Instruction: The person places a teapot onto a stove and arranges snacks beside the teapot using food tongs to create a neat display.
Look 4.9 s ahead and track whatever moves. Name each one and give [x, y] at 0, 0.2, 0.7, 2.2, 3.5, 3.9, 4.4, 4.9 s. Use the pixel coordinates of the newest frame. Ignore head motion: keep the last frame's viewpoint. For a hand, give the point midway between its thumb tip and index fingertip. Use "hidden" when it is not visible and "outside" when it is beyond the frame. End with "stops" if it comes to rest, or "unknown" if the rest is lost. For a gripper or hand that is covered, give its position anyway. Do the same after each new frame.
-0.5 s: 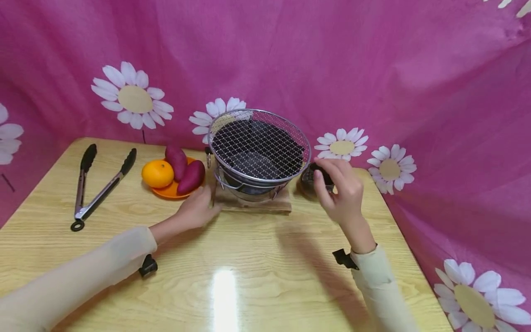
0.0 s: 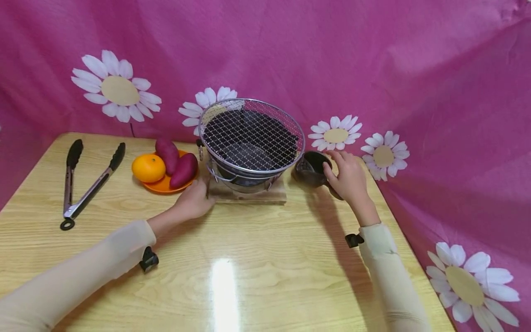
right hand: [326, 157] [322, 163] [324, 170] [328, 175] [334, 181] stops

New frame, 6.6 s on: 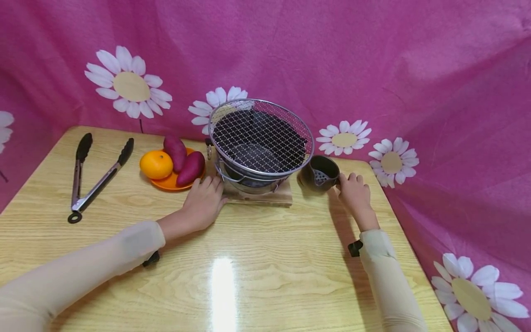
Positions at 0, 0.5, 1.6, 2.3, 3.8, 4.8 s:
dark brown side-handle teapot: [320, 174] [320, 174] [332, 158] [349, 130] [304, 79] [280, 78]
right hand: [339, 182] [340, 181] [352, 170] [372, 146] [334, 95] [312, 89]

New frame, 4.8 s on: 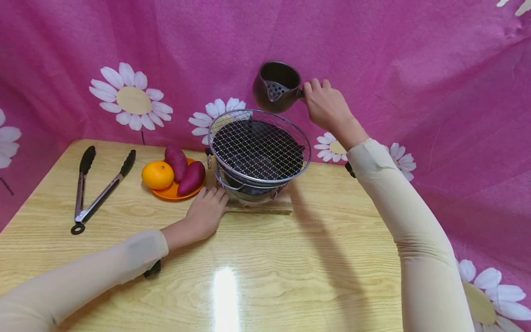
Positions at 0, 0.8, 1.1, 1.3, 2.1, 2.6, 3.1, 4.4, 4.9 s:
dark brown side-handle teapot: [276, 88] [266, 93] [262, 95] [261, 99] [256, 105] stops
right hand: [308, 98] [298, 102] [294, 104] [292, 106] [287, 111] [285, 112] [286, 112] [285, 116] [286, 117]

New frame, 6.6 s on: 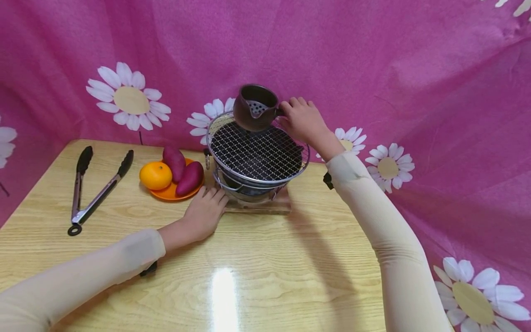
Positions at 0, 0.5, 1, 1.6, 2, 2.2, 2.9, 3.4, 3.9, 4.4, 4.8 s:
left hand: [231, 202] [231, 201] [231, 201] [231, 201] [231, 201] [231, 201] [231, 201] [231, 201] [232, 201] [231, 201] [221, 195]
right hand: [283, 118] [287, 111] [299, 112] [318, 138] [309, 163] [300, 175] [286, 194] stops

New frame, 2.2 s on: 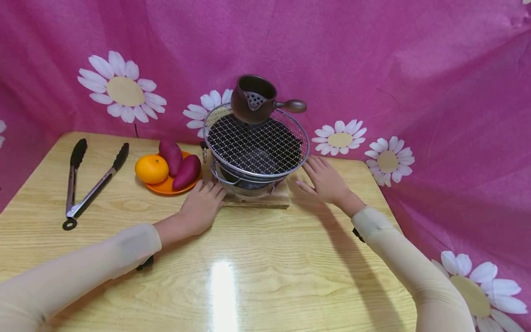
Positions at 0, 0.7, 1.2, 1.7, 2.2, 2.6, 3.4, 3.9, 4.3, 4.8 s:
left hand: [229, 196] [229, 195] [229, 195] [229, 195] [228, 195] [219, 190] [160, 154] [125, 151] [109, 159] [104, 167]
right hand: [299, 169] [285, 188] stops

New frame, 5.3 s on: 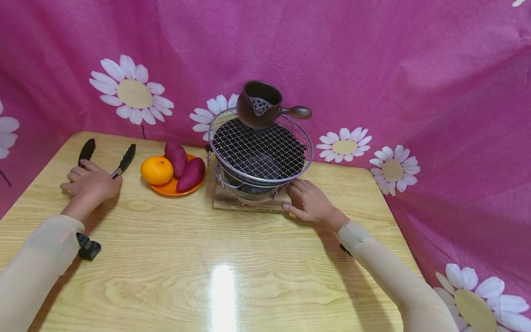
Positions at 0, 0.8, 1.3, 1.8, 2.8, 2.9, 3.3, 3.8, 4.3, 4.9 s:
metal tongs with black tips: [104, 181] [109, 177] [113, 166] [122, 158] [133, 154] [134, 155] [139, 158] [145, 166] [148, 168] [146, 173]
left hand: [110, 167] [110, 166] [114, 152] [126, 143] [143, 144] [146, 145] [155, 150] [163, 159] [164, 161] [167, 164]

